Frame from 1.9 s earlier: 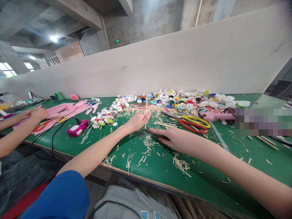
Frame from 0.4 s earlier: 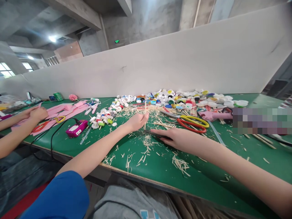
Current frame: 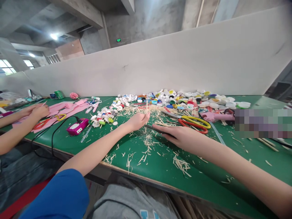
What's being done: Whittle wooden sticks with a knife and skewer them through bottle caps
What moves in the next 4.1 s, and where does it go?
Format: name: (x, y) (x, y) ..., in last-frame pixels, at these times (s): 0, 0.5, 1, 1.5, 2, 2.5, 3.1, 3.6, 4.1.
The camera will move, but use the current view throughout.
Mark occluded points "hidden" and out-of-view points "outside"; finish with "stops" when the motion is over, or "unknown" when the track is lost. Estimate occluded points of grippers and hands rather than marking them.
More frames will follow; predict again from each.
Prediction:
dark metal knife: (158, 131) (156, 133) (157, 133) (155, 134) (160, 136) (160, 133) (157, 135) (159, 137) (156, 133)

